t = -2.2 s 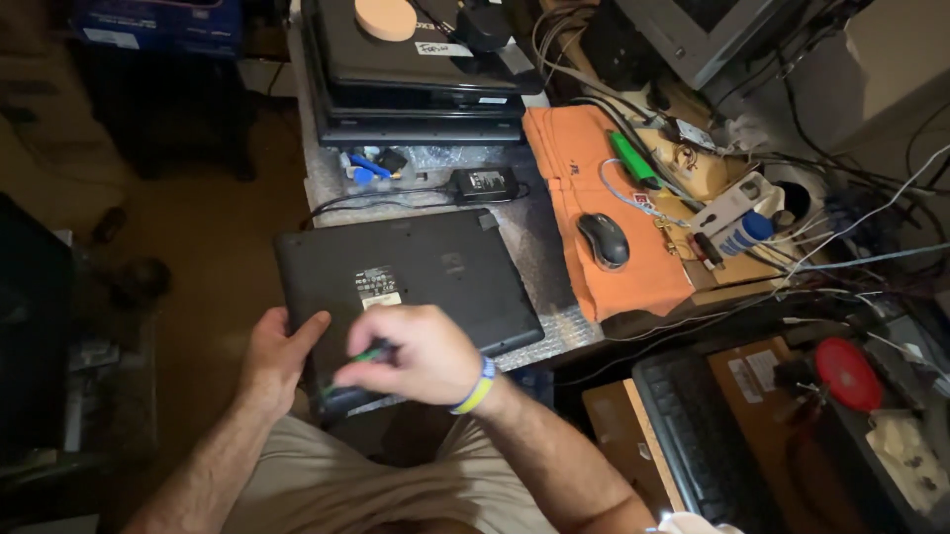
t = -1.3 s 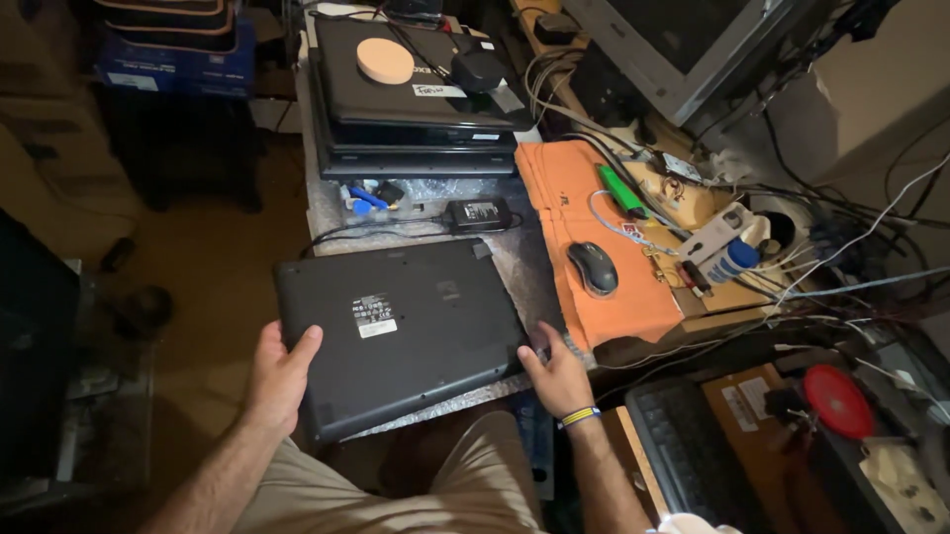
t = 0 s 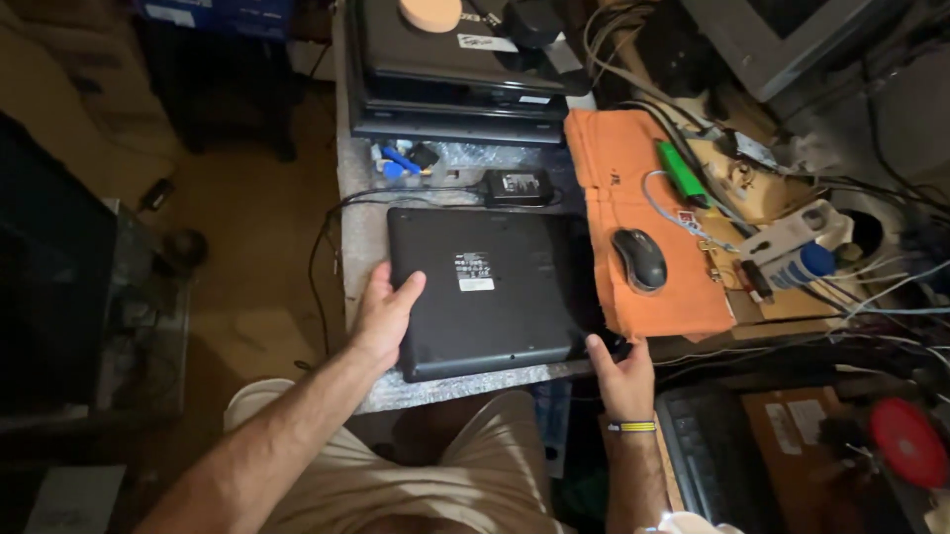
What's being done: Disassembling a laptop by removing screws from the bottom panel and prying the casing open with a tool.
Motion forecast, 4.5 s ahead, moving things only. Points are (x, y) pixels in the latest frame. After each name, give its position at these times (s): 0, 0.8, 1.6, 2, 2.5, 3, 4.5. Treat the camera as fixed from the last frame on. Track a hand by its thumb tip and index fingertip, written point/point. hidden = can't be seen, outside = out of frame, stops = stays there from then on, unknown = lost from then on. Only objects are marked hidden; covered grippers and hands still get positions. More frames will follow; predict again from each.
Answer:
small green and black screwdriver: hidden (591, 365) (437, 352) (433, 354) (415, 350) hidden hidden
left hand: (422, 269)/(408, 259) (402, 268)/(376, 272) (371, 391)/(375, 334) (371, 391)/(373, 333) (418, 366)/(416, 357) (427, 386)/(404, 358) (416, 368)/(411, 362)
right hand: (588, 339)/(617, 328) (575, 365)/(601, 362) (443, 346)/(448, 334) (415, 360)/(429, 347) (390, 370)/(428, 343) (397, 406)/(400, 369) (395, 390)/(395, 336)

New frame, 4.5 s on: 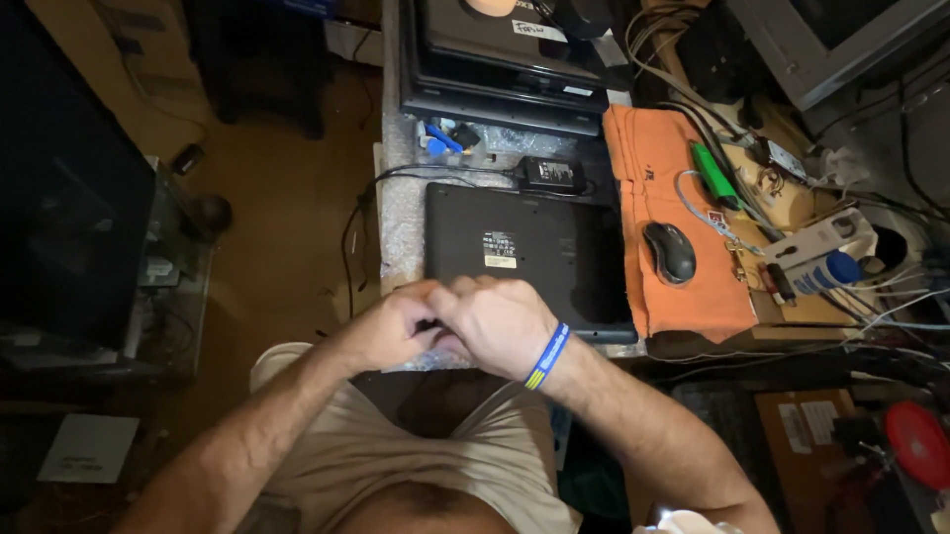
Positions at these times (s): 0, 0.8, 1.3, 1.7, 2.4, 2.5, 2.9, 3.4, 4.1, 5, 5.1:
small green and black screwdriver: hidden hidden hidden (466, 314) (487, 303) (502, 301) (569, 336) (603, 342) (592, 314) (476, 269) (474, 269)
left hand: (452, 334)/(448, 328) (465, 349)/(457, 298) (423, 329)/(446, 307) (423, 343)/(442, 315) (444, 322)/(442, 316) (446, 320)/(442, 313) (583, 214)/(580, 216) (658, 174)/(654, 177) (602, 168)/(609, 166) (424, 285)/(419, 249) (425, 284)/(418, 247)
right hand: (433, 351)/(436, 300) (454, 328)/(440, 308) (458, 329)/(444, 325) (460, 327)/(463, 310) (478, 317)/(485, 298) (493, 315)/(500, 298) (568, 339)/(571, 334) (603, 341)/(602, 343) (586, 322)/(599, 314) (484, 271)/(489, 262) (481, 272)/(487, 262)

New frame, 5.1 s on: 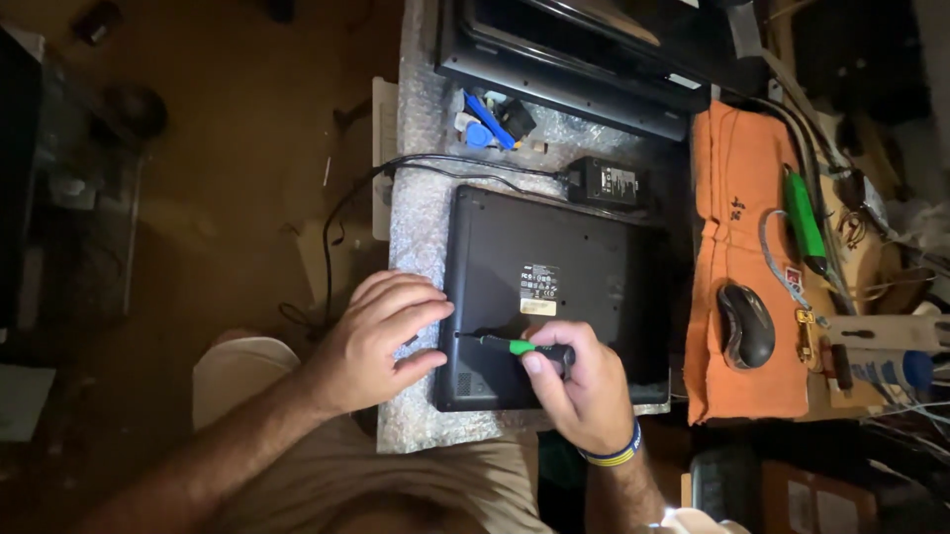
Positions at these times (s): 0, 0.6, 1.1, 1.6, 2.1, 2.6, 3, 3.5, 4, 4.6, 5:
small green and black screwdriver: (521, 347) (495, 339) (495, 351) hidden hidden hidden hidden hidden hidden hidden hidden
left hand: (450, 354)/(448, 310) (457, 338)/(469, 314) (499, 358)/(472, 343) (517, 360)/(479, 347) (496, 363)/(493, 349) (521, 374)/(503, 354) (507, 359)/(484, 351) (510, 374)/(495, 362) (495, 359)/(481, 339) (467, 386)/(469, 326) (470, 384)/(476, 323)
right hand: (532, 357)/(539, 338) (490, 351)/(504, 329) (491, 371)/(508, 341) (487, 372)/(514, 363) (486, 379)/(483, 360) (481, 365)/(510, 357) (475, 363)/(496, 352) (472, 376)/(487, 361) (482, 371)/(485, 361) (489, 363)/(485, 344) (507, 360)/(494, 353)

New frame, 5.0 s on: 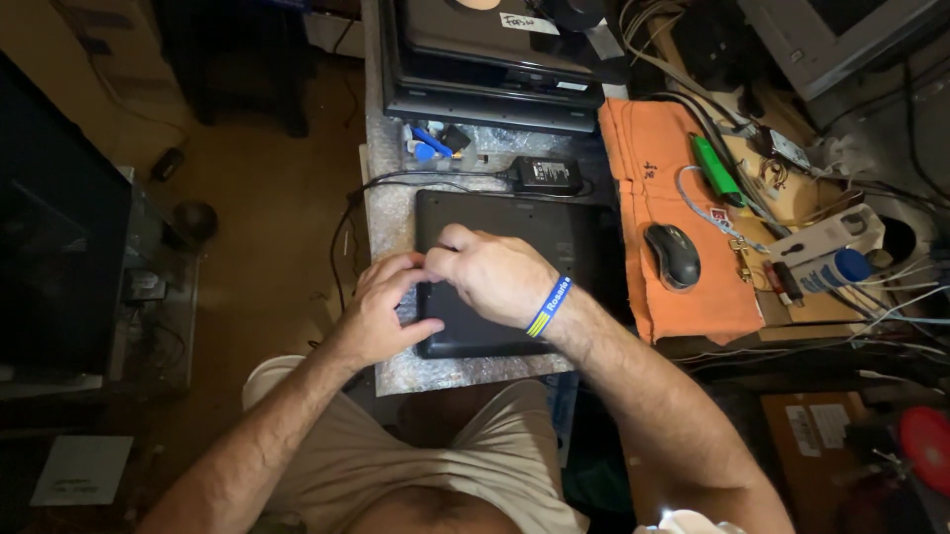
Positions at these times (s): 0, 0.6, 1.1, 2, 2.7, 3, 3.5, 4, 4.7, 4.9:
small green and black screwdriver: hidden (470, 271) (503, 274) (618, 340) (653, 346) (751, 262) (720, 253) (699, 260) stops
left hand: (441, 327)/(435, 276) (436, 303)/(431, 285) (444, 291)/(441, 287) (649, 168)/(650, 166) (555, 228)/(559, 222) (468, 286)/(472, 267) (457, 299)/(460, 278) (431, 270)/(428, 251) (422, 246)/(411, 261) (434, 248)/(412, 256)
right hand: (449, 280)/(439, 278) (472, 275)/(467, 266) (502, 280)/(503, 273) (622, 344)/(625, 341) (652, 358)/(671, 365) (751, 274)/(758, 287) (718, 262)/(731, 279) (724, 303)/(728, 308) (536, 362)/(545, 349) (535, 361)/(544, 349)

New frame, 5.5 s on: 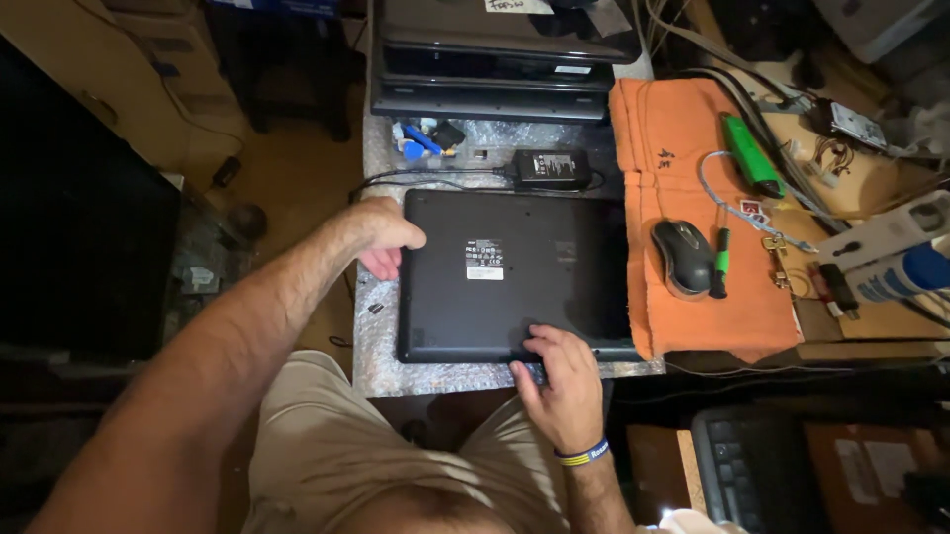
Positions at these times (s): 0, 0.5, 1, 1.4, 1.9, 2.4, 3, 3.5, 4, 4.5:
left hand: (416, 246)/(397, 257) (419, 245)/(398, 267) (407, 248)/(424, 223) (394, 287)/(401, 263) (393, 299)/(399, 258) (394, 306)/(404, 263) (398, 308)/(399, 265) (398, 279)/(422, 232) (397, 284)/(443, 233) (403, 301)/(443, 230)

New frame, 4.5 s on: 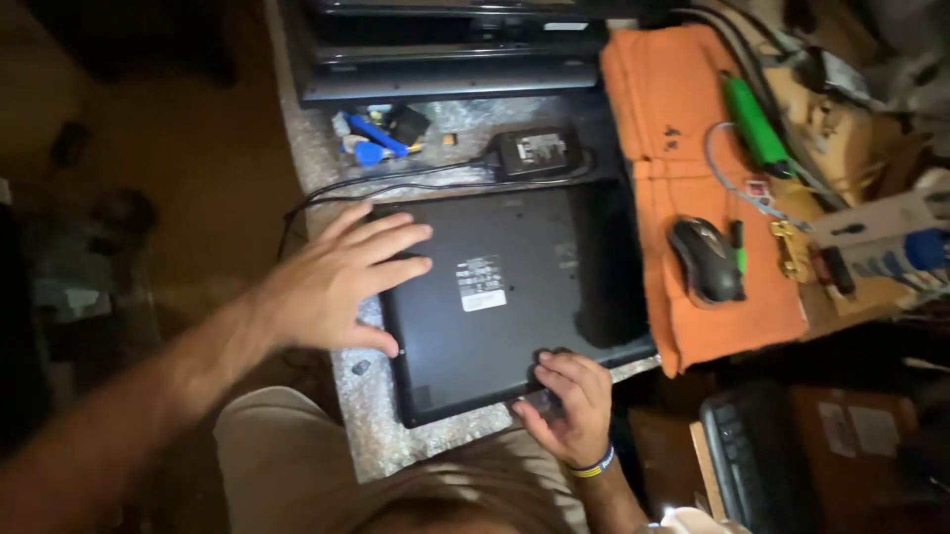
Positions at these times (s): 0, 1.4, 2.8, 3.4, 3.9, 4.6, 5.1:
black Acer laptop: (517, 294) (517, 307) (385, 402) (317, 452) (281, 459) (295, 424) (318, 418)
left hand: (393, 356)/(429, 262) (431, 323)/(411, 330) outside/(119, 488) outside unknown
right hand: (517, 403)/(537, 373) (650, 328)/(663, 301) (641, 434)/(637, 381) (675, 491)/(645, 412) (665, 520)/(632, 434) (614, 466)/(596, 390) (591, 441)/(569, 379)

